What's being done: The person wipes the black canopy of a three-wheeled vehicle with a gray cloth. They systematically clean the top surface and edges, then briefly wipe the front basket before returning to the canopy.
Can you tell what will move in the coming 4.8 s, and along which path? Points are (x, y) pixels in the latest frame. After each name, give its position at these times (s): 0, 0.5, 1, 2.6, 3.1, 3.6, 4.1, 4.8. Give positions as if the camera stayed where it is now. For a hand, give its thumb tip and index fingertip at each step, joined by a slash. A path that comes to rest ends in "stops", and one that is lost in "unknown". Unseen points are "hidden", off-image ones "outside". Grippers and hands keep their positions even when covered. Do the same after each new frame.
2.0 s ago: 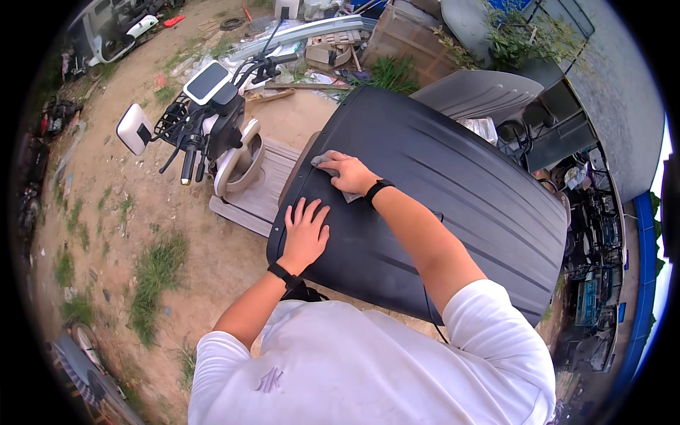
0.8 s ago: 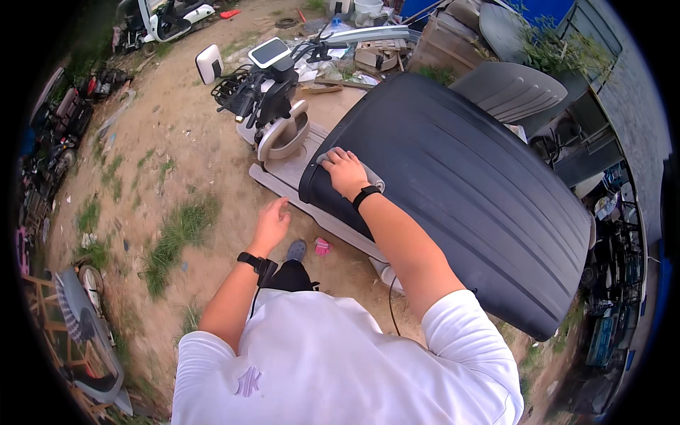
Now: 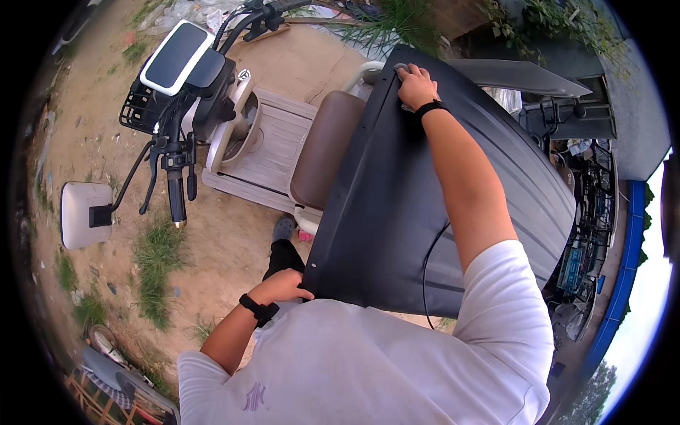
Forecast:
gray cloth: (408, 85) (390, 112) (357, 244) (367, 152) (350, 236) (366, 290) (450, 292) (472, 276)
left hand: (313, 300)/(304, 290) (313, 295)/(313, 284) (308, 271)/(308, 265) (293, 286)/(316, 275) (288, 285)/(308, 259) (291, 275)/(309, 252) (300, 267)/(300, 241) (330, 276)/(360, 231)
right hand: (405, 85)/(397, 69) (383, 114)/(386, 104) (327, 243)/(333, 222) (364, 151)/(347, 130) (330, 240)/(311, 230) (341, 299)/(330, 291) (438, 292)/(456, 282) (473, 266)/(483, 256)

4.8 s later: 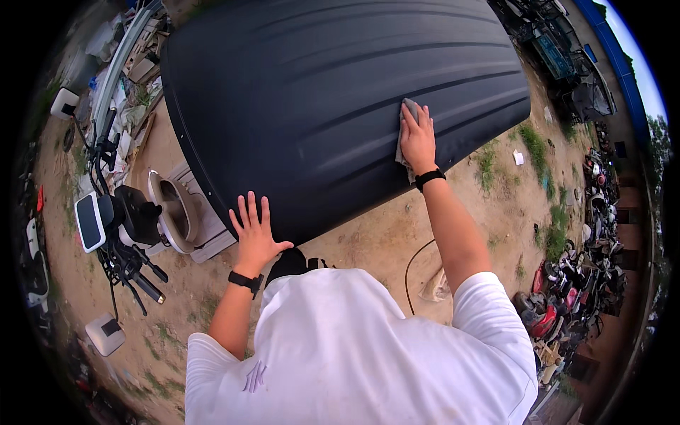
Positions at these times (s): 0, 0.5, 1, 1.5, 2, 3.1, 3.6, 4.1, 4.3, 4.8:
gray cloth: (409, 133) (301, 185) (391, 188) (489, 126) (502, 112) (486, 70) (387, 104) (309, 131) (355, 123) (477, 92)
left hand: (289, 245)/(262, 196) (281, 243)/(263, 202) (274, 252)/(251, 204) (241, 234)/(215, 224) (216, 230)/(198, 225) (229, 234)/(211, 228) (238, 236)/(219, 231) (252, 232)/(230, 228) (255, 232)/(234, 227) (246, 236)/(227, 230)
right hand: (399, 124)/(399, 107) (277, 198)/(263, 182) (380, 197)/(371, 189) (487, 127)/(488, 116) (500, 110)/(503, 101) (479, 61)/(478, 52) (369, 117)/(356, 98) (283, 151)/(268, 144) (329, 139)/(314, 134) (473, 89)/(465, 77)

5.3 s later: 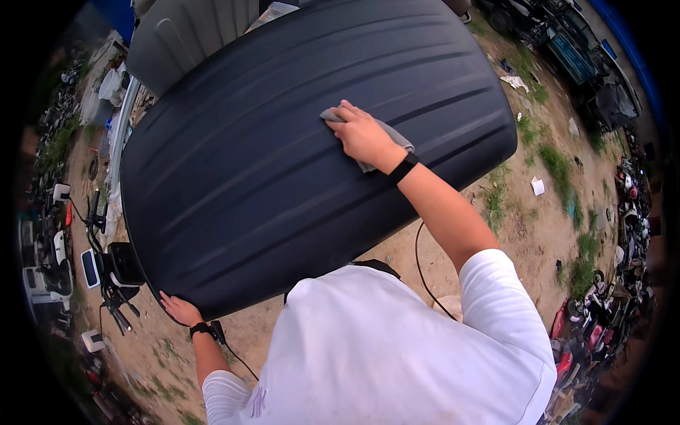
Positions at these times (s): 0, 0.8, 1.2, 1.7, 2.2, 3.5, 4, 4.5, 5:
gray cloth: (365, 135) (275, 225) (214, 254) (169, 250) (185, 278) (398, 86) (329, 72) (203, 148) (215, 122)
left hand: (172, 294)/(164, 289) (179, 290)/(166, 286) (191, 291)/(173, 285) (186, 324)/(183, 318) (195, 328)/(197, 321) (199, 338)/(203, 328) (220, 342)/(224, 329) (185, 336)/(191, 329) (170, 166)/(167, 150)
right hand: (341, 133)/(331, 121) (264, 250)/(245, 254) (210, 277)/(196, 282) (160, 268)/(157, 266) (186, 305)/(179, 302) (386, 68)/(384, 53) (307, 66)/(317, 48) (178, 166)/(180, 145) (190, 130)/(185, 121)

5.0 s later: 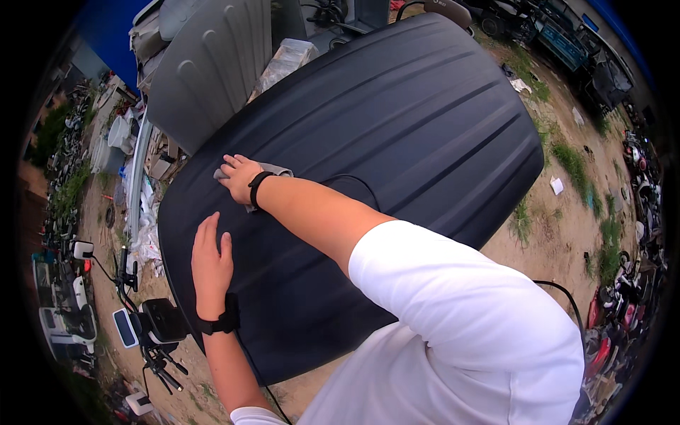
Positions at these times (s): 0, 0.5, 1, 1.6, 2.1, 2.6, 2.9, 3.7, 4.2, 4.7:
gray cloth: (255, 178) (388, 78) (490, 83) (502, 100) (443, 157) (421, 206) (473, 167) (512, 129) (514, 123) (486, 73)
left hand: (225, 237)/(217, 218) (362, 150)/(356, 125) (376, 154)/(364, 124) (369, 153)/(354, 130) (379, 141)/(366, 120) (381, 139)/(367, 120) (385, 139)/(370, 124) (367, 138)/(342, 116) (428, 129)/(413, 91) (450, 141)/(427, 98)
right hand: (229, 189)/(220, 179) (380, 73)/(370, 62) (481, 63)/(477, 59) (495, 86)/(494, 78) (414, 179)/(408, 150) (399, 226)/(385, 210) (456, 174)/(447, 156) (506, 128)/(503, 112) (510, 129)/(504, 119) (486, 78)/(479, 73)

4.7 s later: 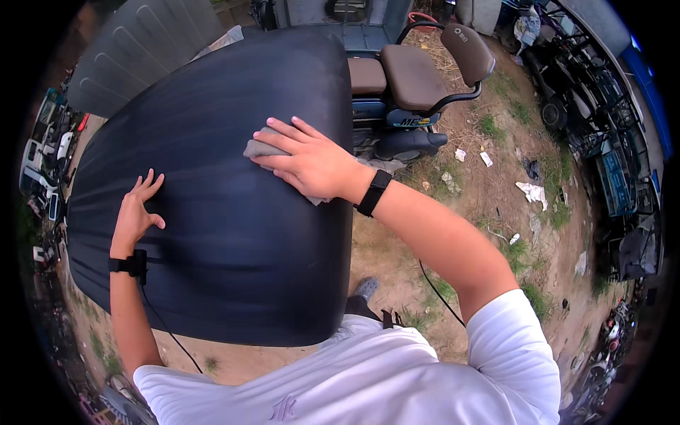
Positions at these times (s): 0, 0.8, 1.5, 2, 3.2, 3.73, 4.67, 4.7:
gray cloth: (295, 165) (319, 49) (289, 50) (283, 75) (132, 132) (190, 88) (242, 73) (233, 78)
left hand: (156, 232)/(162, 175) (178, 223)/(170, 168) (291, 213)/(251, 211) (299, 200)/(261, 200) (331, 209)/(287, 221) (304, 203)/(263, 214) stops
right hand: (279, 175)/(259, 162) (302, 39)/(290, 30) (275, 46)/(262, 43) (284, 105)/(253, 110) (124, 139)/(115, 146) (178, 91)/(167, 91) (233, 87)/(213, 92) (223, 93)/(204, 97)

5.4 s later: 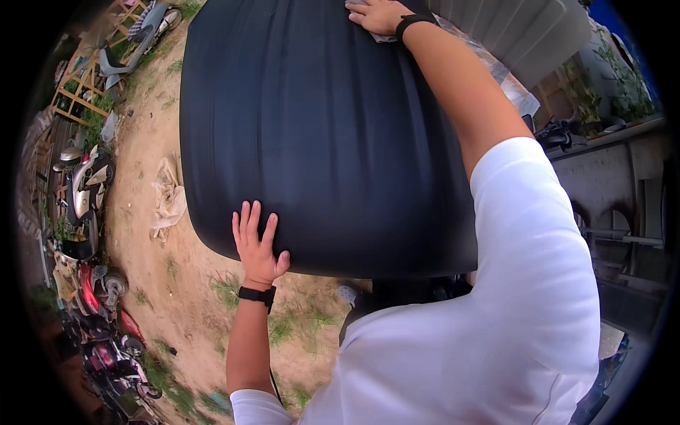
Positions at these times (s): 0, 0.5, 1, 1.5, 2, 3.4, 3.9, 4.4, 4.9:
gray cloth: (374, 21) (416, 162) (409, 252) (309, 251) (255, 255) (210, 214) (198, 135) (196, 75) (227, 62)
left hand: (287, 250)/(274, 214) (273, 274)/(261, 253) (314, 355)/(316, 354) (308, 347)/(310, 346) (237, 300)/(239, 296) (164, 217)/(168, 217) (134, 179)/(138, 181) (145, 165)/(148, 167) (155, 83)/(157, 85)
right hand: (357, 22)/(356, 19) (378, 171)/(356, 140) (377, 260)/(348, 253) (279, 257)/(259, 242) (233, 265)/(217, 247) (201, 209)/(198, 193) (196, 132)/(197, 119) (192, 73)/(194, 64) (214, 73)/(224, 71)

